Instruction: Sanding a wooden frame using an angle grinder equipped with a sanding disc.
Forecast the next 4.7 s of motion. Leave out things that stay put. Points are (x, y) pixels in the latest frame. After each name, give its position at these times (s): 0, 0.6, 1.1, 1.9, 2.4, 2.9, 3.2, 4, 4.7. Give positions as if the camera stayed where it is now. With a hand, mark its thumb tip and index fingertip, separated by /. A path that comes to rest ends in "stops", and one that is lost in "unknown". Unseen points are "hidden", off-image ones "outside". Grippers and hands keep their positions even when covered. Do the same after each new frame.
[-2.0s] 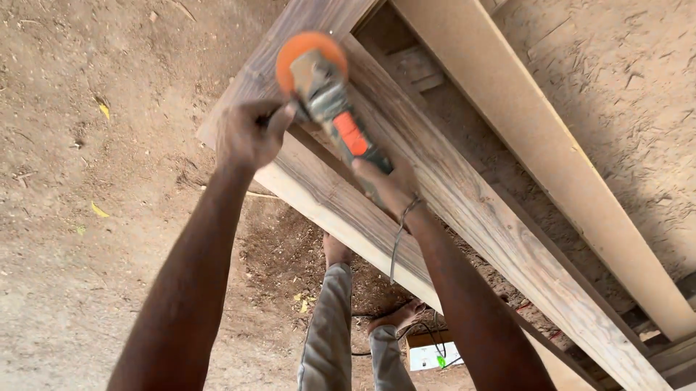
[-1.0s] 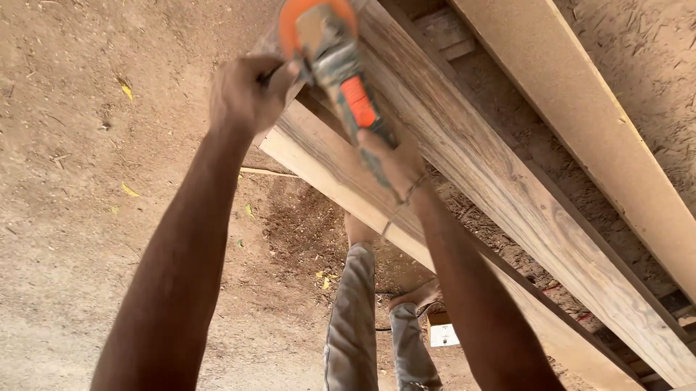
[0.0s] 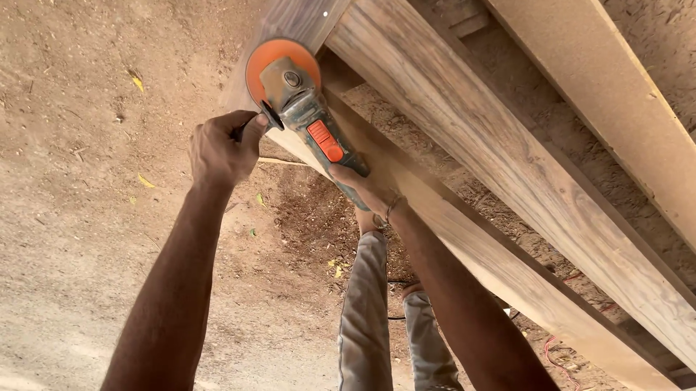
angle grinder with orange sanding disc: (307, 114) (302, 132) (388, 48) (354, 115) (500, 99) (512, 81) (528, 122) (470, 87) (461, 91)
left hand: (263, 115)/(256, 124) (263, 138)/(261, 139) (338, 36)/(327, 49) (313, 129)/(310, 126) (451, 106)/(442, 108) (468, 87)/(455, 94) (490, 122)/(479, 122) (433, 93)/(416, 95) (423, 103)/(411, 101)
right hand: (332, 172)/(339, 167) (332, 184)/(344, 177) (404, 116)/(401, 111) (386, 179)/(401, 168) (521, 163)/(516, 152) (534, 146)/(529, 142) (543, 181)/(535, 178) (496, 147)/(494, 125) (485, 151)/(484, 143)

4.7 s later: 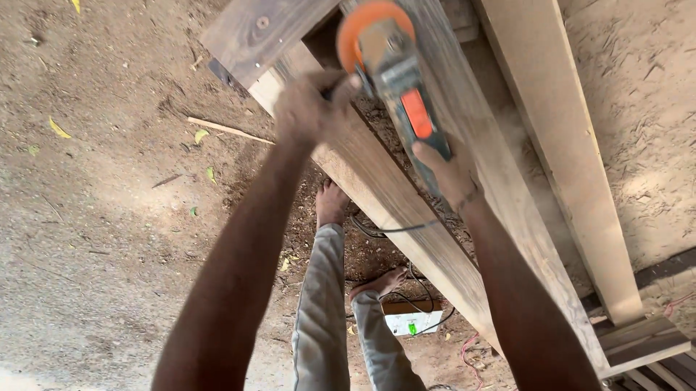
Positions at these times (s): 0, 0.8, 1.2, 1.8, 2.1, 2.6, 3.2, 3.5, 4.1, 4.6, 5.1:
angle grinder with orange sanding disc: (401, 83) (426, 132) (448, 174) (454, 206) (418, 108) (440, 196) (424, 165) (439, 169) (481, 233) (509, 260) (536, 292)
left hand: (361, 85)/(351, 83) (391, 130)/(380, 128) (419, 170)/(408, 167) (427, 200)/(419, 196) (375, 102)/(363, 94) (412, 186)/(401, 183) (396, 155)/(377, 152) (410, 152)/(391, 145) (465, 227)/(445, 229) (501, 256)/(485, 251) (535, 288)/(521, 282)
right hand: (417, 148)/(419, 142) (439, 190)/(439, 183) (454, 228)/(451, 219) (452, 255)/(449, 237) (428, 181)/(429, 171) (440, 251)/(436, 248) (428, 234)/(432, 212) (449, 241)/(446, 222) (480, 290)/(472, 275) (499, 310)/(492, 296) (519, 330)/(511, 321)

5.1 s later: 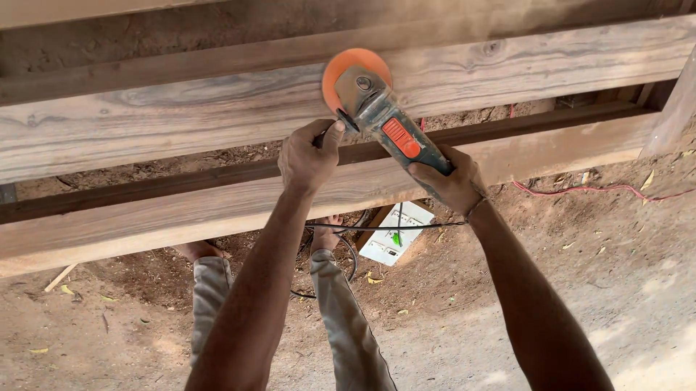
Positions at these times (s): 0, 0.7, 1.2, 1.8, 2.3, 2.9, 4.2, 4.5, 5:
angle grinder with orange sanding disc: (380, 113) (540, 102) (330, 128) (144, 161) (328, 154) (421, 136) (323, 202) (210, 238) (95, 275)
left hand: (341, 124)/(338, 130) (514, 91)/(487, 97) (300, 120)/(285, 130) (92, 167)/(88, 182) (294, 148)/(291, 152) (407, 124)/(385, 123) (292, 204)/(281, 203) (152, 247)/(157, 248) (19, 300)/(26, 295)
right hand: (412, 169)/(424, 158) (538, 159)/(529, 157) (343, 178)/(340, 170) (181, 213)/(202, 206) (339, 206)/(340, 199) (418, 186)/(404, 182) (334, 249)/(333, 237) (233, 284)/(242, 262) (133, 320)/(158, 292)

